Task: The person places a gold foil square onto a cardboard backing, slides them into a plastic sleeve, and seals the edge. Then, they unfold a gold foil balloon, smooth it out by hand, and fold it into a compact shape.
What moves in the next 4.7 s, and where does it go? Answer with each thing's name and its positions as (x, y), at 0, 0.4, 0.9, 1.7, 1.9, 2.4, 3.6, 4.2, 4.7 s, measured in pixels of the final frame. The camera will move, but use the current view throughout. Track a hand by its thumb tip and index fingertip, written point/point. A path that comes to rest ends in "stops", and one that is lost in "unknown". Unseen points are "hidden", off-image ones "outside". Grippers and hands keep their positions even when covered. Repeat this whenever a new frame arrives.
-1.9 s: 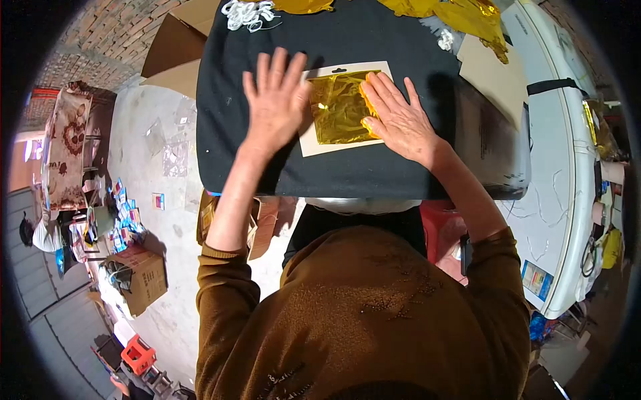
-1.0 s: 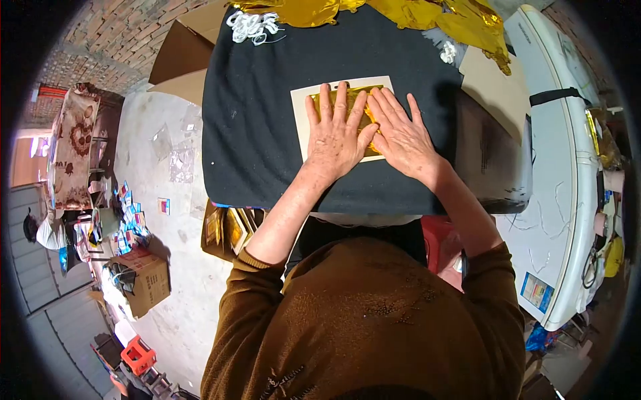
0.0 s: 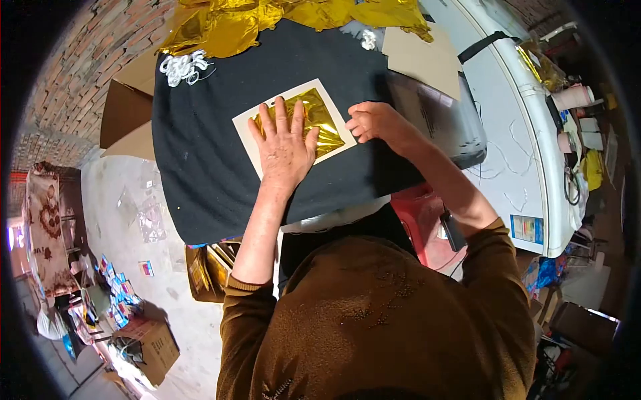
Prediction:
folded gold foil square: (295, 130) (295, 130) (295, 131) (315, 170) stops
cardboard backing card: (293, 130) (293, 130) (292, 130) (313, 168) (315, 166) (314, 162) stops
left hand: (313, 128)/(297, 102) (314, 128)/(297, 102) (314, 129)/(298, 104) (336, 173)/(318, 141) (339, 174)/(320, 140) (343, 177)/(328, 144) stops
right hand: (353, 117)/(343, 115) (348, 111)/(349, 125) (326, 140)/(320, 135) (373, 188)/(367, 178) (380, 169)/(371, 165) (351, 148)/(346, 155) (352, 140)/(343, 150) (332, 133)/(341, 147) (331, 130)/(335, 122)

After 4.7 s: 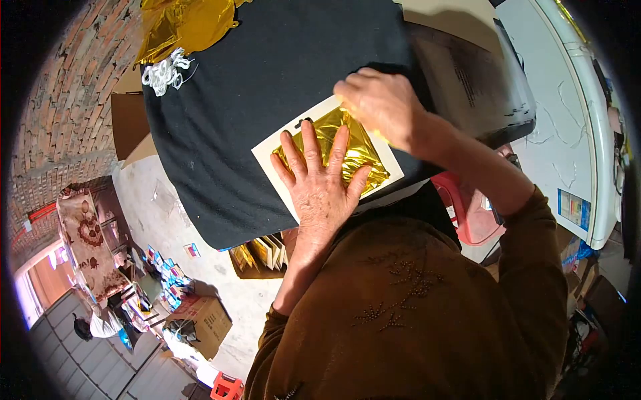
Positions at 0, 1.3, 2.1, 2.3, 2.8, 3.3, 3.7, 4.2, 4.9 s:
folded gold foil square: (330, 160) (332, 155) (331, 153) (329, 155) (329, 160) (327, 157) (323, 158) (326, 159) (356, 179)
cardboard backing card: (327, 155) (331, 151) (327, 151) (326, 152) (326, 156) (325, 157) (321, 159) (325, 158) (355, 178)
left hand: (367, 167)/(342, 129) (364, 168)/(342, 128) (364, 166)/(344, 128) (364, 166)/(341, 130) (366, 165)/(331, 125) (363, 164)/(328, 126) (360, 163)/(327, 125) (358, 166)/(329, 128) (381, 180)/(361, 136)
right hand: (345, 114)/(349, 102) (380, 158)/(367, 137) (385, 157)/(370, 137) (356, 152)/(334, 115) (358, 153)/(339, 110) (414, 184)/(408, 160) (375, 185)/(369, 175) (367, 174)/(358, 165) (404, 184)/(382, 174)

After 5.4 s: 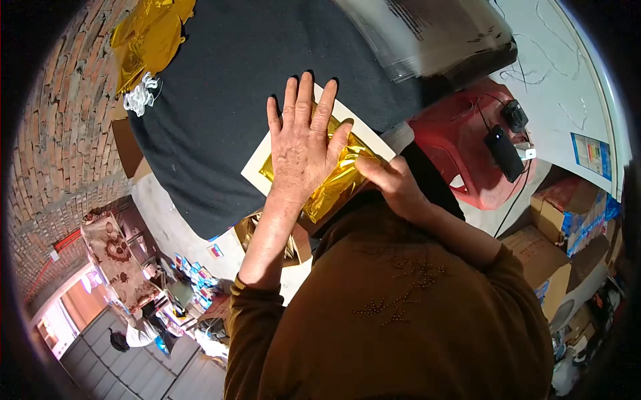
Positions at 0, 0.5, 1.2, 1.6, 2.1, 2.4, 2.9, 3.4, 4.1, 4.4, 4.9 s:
folded gold foil square: (320, 166) (322, 165) (333, 155) (333, 156) (338, 157) (354, 149) (362, 125) (369, 132) (342, 158) (345, 152) (338, 160)
cardboard backing card: (319, 164) (321, 163) (331, 152) (331, 153) (338, 155) (349, 147) (355, 125) (364, 133) (338, 161) (341, 156) (335, 166)
clear plastic sleeve: hidden hidden (435, 22) (420, 19) (196, 50) (212, 100) (185, 117) (217, 159) (232, 145) stops
left hand: (351, 124)/(333, 83) (350, 125)/(332, 85) (426, 66)/(433, 34) (412, 56)/(415, 35) (151, 74)/(167, 73) (175, 133)/(172, 127) (150, 140)/(157, 142) (178, 146)/(185, 148) (241, 120)/(215, 108) (273, 146)/(248, 135) (265, 157)/(250, 147)
right hand: (359, 164)/(348, 154) (330, 174)/(318, 155) (343, 165)/(331, 159) (345, 166)/(333, 161) (352, 172)/(341, 166) (380, 167)/(360, 153) (389, 144)/(374, 120) (401, 170)/(384, 147) (362, 162)/(345, 151) (371, 164)/(356, 158) (363, 165)/(349, 165)

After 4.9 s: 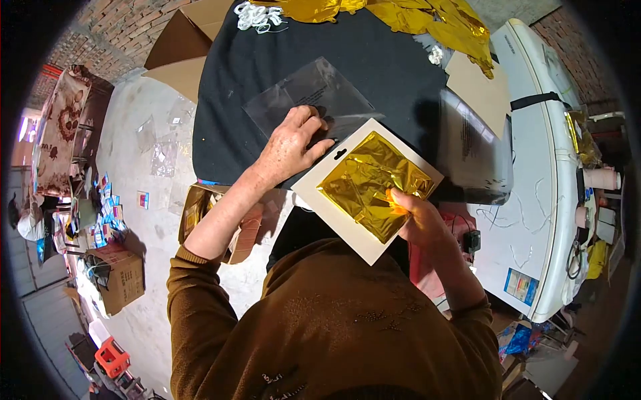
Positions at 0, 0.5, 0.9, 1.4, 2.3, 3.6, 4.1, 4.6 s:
folded gold foil square: (375, 185) (368, 189) (369, 182) (371, 189) (351, 172) (339, 138) (339, 97) (325, 95)
cardboard backing card: (369, 188) (362, 192) (365, 184) (366, 190) (345, 173) (333, 136) (335, 95) (319, 92)
clear plastic sleeve: (312, 113) (312, 117) (308, 124) (302, 127) (300, 127) (313, 103) (327, 73) (310, 71)
left hand: (329, 143)/(323, 128) (323, 141)/(322, 135) (321, 154)/(319, 152) (311, 162)/(311, 158) (331, 150)/(333, 139) (343, 142)/(344, 127) (307, 132)/(291, 106) (305, 147)/(300, 132)
right hand: (392, 198)/(377, 193) (388, 200)/(370, 195) (386, 195)/(373, 179) (388, 196)/(377, 185) (364, 178)/(349, 168) (355, 151)/(349, 135) (353, 111)/(345, 100) (340, 111)/(335, 101)

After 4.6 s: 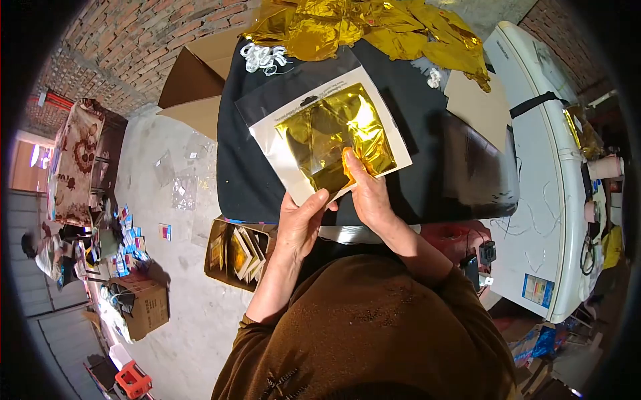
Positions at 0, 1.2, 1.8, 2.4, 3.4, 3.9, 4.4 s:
folded gold foil square: (335, 139) (345, 206) (348, 211) (346, 210) (344, 208) (345, 205) (351, 200)
cardboard backing card: (330, 137) (343, 204) (344, 210) (343, 210) (342, 210) (343, 207) (348, 203)
clear plastic sleeve: (320, 118) (340, 195) (341, 202) (341, 204) (340, 204) (341, 202) (347, 201)
left hand: (323, 189)/(317, 175) (319, 236)/(320, 226) (324, 243)/(325, 235) (323, 246)/(325, 242) (323, 246)/(324, 238) (320, 247)/(325, 240) (326, 241)/(327, 245)
right hand: (351, 153)/(345, 143) (380, 231)/(373, 224) (384, 239)/(380, 236) (388, 241)/(380, 239) (388, 233)/(379, 231) (389, 236)/(378, 233) (388, 234)/(384, 233)

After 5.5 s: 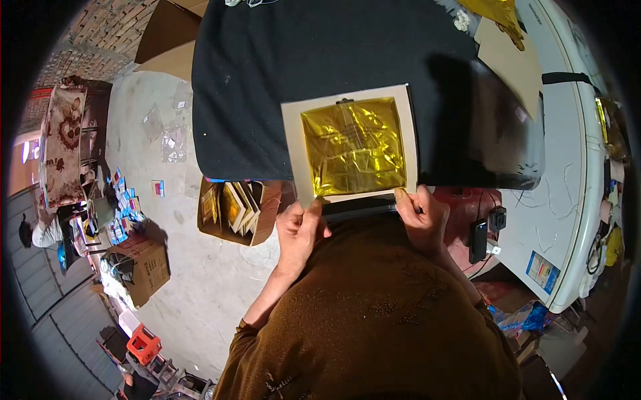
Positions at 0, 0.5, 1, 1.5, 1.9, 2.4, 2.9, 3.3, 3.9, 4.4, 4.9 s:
folded gold foil square: (353, 147) (340, 81) (344, 80) (347, 81) (346, 82) (341, 85) (344, 90) (347, 90) (347, 82) stops
cardboard backing card: (351, 146) (337, 81) (341, 79) (346, 79) (342, 81) (337, 83) (339, 88) (343, 88) (348, 84) stops
clear plastic sleeve: (351, 149) (338, 87) (343, 84) (348, 88) (345, 90) (338, 90) (340, 96) (345, 97) (349, 93) stops
left hand: (316, 200)/(323, 215) (314, 134)/(288, 140) (392, 115)/(385, 62) (393, 126)/(382, 69) (361, 82)/(365, 55) (377, 114)/(366, 63) (374, 117)/(366, 69) (373, 119)/(367, 66) (372, 120)/(374, 75) (371, 139)/(380, 80) (342, 132)/(345, 86)
right hand: (400, 192)/(414, 207) (389, 115)/(405, 124) (391, 117)/(407, 127) (425, 111)/(428, 103) (389, 77)/(378, 58) (382, 90)/(372, 60) (385, 97)/(375, 65) (371, 173)/(370, 147) (365, 175)/(362, 146) (365, 175)/(365, 147) (362, 174)/(366, 154)

